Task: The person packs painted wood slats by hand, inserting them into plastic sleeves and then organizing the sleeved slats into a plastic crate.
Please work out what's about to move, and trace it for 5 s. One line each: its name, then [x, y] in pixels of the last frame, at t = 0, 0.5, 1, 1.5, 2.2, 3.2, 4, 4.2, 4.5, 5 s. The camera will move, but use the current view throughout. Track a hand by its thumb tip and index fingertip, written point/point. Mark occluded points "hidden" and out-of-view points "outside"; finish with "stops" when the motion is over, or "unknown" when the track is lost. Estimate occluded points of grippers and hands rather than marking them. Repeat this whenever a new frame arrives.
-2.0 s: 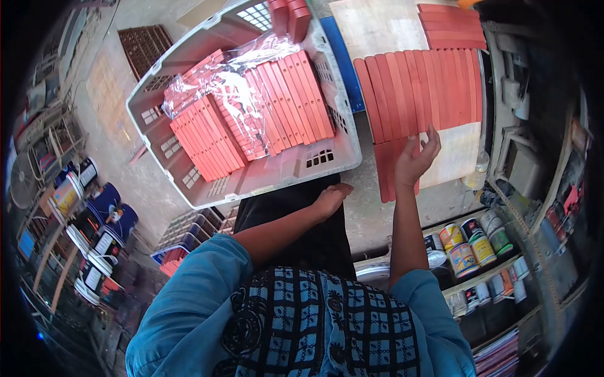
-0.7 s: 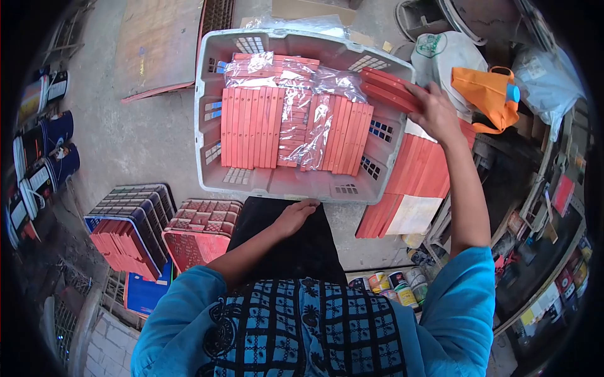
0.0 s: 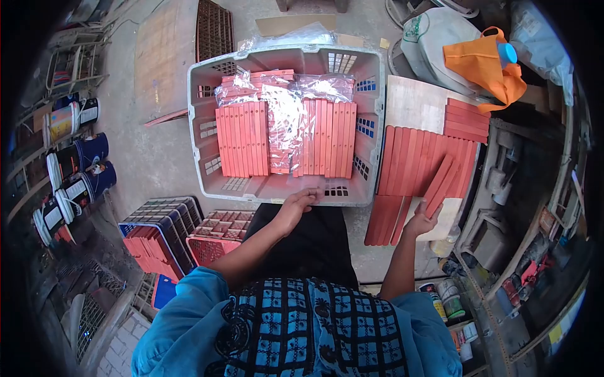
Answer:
small bunch of red wood slats: [440, 185] [419, 178] [396, 149] stops
bunch of four red wood slats: [258, 80] [258, 80] [258, 80] [258, 80] [258, 80] [250, 86] [249, 84] [262, 83] [299, 105] [282, 114]
crinkled clear plastic sheet: [284, 89] [284, 89] [284, 89] [284, 89] [284, 89] [277, 102] [280, 103] [284, 93] stops
left hand: [312, 198]/[321, 193] [249, 162]/[248, 152] [229, 146]/[219, 132] [244, 115]/[242, 89] [243, 95]/[234, 76] [244, 109]/[242, 89] [252, 110]/[251, 102] [247, 110]/[246, 102] [246, 110]/[246, 98] [231, 89]/[239, 79]
right hand: [424, 198]/[441, 202] [400, 187]/[425, 192] [311, 114]/[324, 96] [270, 122]/[266, 117] [272, 95]/[258, 75] [271, 87]/[260, 73] [277, 95]/[256, 68] [293, 96]/[274, 65] [334, 126]/[319, 88] [319, 133]/[301, 96]

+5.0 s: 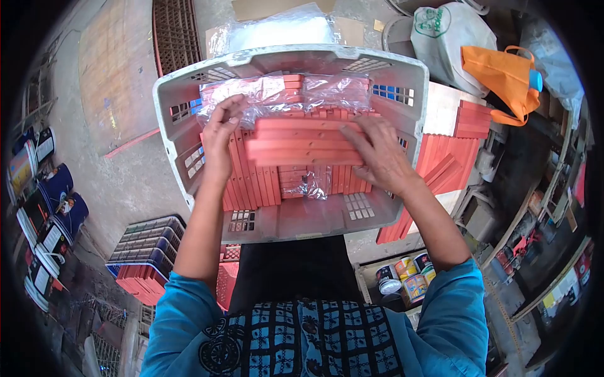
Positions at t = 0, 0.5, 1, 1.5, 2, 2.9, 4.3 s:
bunch of four red wood slats: [307, 142] [307, 175] stops
bunch of four red wood slats: [255, 92] [255, 92] [255, 92] [255, 92] [255, 92] [321, 88] [328, 87]
crinkled clear plastic sheet: [283, 97] [286, 97] [283, 103] [283, 106] [282, 105] [274, 107] [260, 102]
left hand: [234, 118]/[239, 96] [247, 95]/[245, 77] [282, 135]/[277, 121] [277, 128]/[270, 116] [278, 118]/[272, 106] [277, 118]/[269, 104] [251, 151]/[250, 134]
right hand: [360, 168]/[345, 127] [342, 185]/[325, 158] [323, 98]/[317, 76] [314, 89]/[310, 70] [299, 100]/[289, 71] [372, 95]/[366, 73] [345, 131]/[347, 117]

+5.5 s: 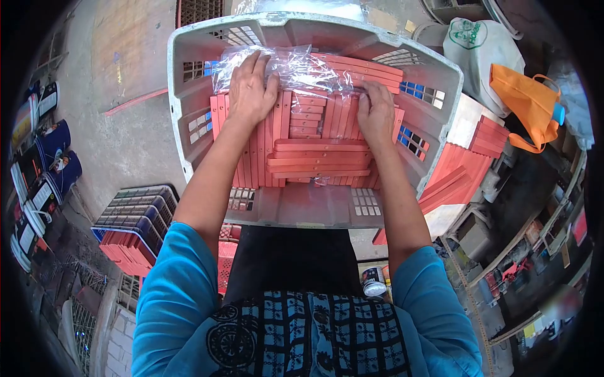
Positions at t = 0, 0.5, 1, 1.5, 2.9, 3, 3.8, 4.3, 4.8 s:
translucent plastic sleeve: hidden hidden hidden hidden [255, 13] [251, 16] [244, 6] [215, 53] [259, 271]
left hand: [273, 73]/[267, 54] [236, 170]/[228, 142] [228, 258]/[221, 237] [218, 269]/[209, 250] [172, 135]/[182, 132] [171, 134]/[181, 130] [173, 129]/[183, 127] [126, 151]/[123, 128] [222, 255]/[225, 211]
right hand: [365, 97]/[362, 81] [383, 178]/[389, 159] [342, 243]/[345, 226] [372, 252]/[377, 237] outside outside/[265, 0] outside [235, 113]/[227, 61] [295, 301]/[287, 265]

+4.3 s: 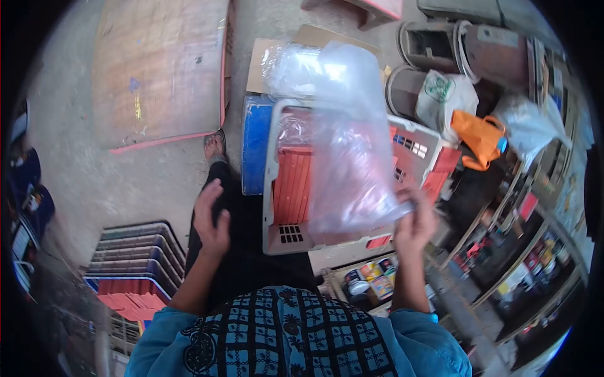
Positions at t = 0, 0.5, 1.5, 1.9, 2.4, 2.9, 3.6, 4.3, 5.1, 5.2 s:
crinkled clear plastic sheet: [296, 126] [296, 126] [296, 126] [296, 126] [296, 126] [311, 130] [313, 130] stops
translucent plastic sleeve: [352, 151] [363, 270] [342, 247] [327, 220] [333, 213] [336, 205] stops
left hand: [224, 211]/[220, 187] [336, 274]/[357, 245] [358, 223]/[350, 216] [342, 203]/[332, 196] [329, 202]/[322, 192] [333, 185]/[330, 178] [332, 168]/[335, 149] [332, 172]/[337, 151] stops
right hand: [406, 207]/[404, 186] [392, 279]/[387, 262] [386, 267]/[400, 248] [368, 227]/[367, 220] [370, 138]/[379, 130] [374, 133]/[373, 131] [365, 143]/[364, 139] [372, 145]/[372, 138] [372, 148]/[372, 145] [377, 154]/[378, 150]

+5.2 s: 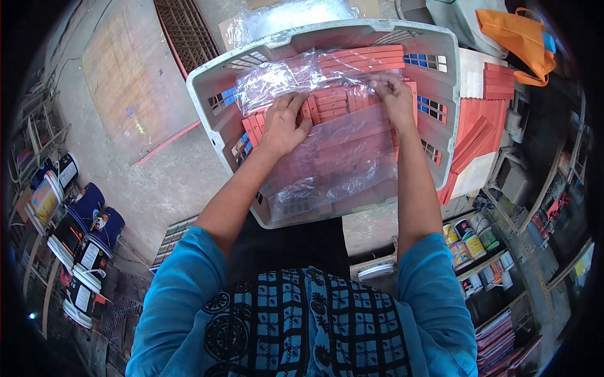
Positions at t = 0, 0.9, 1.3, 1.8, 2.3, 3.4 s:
bunch of four red wood slats: [349, 144] [349, 144] [358, 150] [494, 129] [475, 118] [469, 127]
translucent plastic sleeve: [332, 163] [322, 197] [321, 204] [336, 205] [335, 201] [307, 192]
left hand: [306, 122]/[303, 95] [321, 228]/[326, 220] [321, 235]/[321, 232] [329, 237]/[346, 209] [327, 226]/[346, 206] [279, 178]/[265, 154]
right hand: [371, 82]/[373, 77] [380, 154]/[360, 131] [388, 158]/[381, 127] [470, 146]/[493, 154] [458, 133]/[485, 141] [291, 120]/[290, 106]

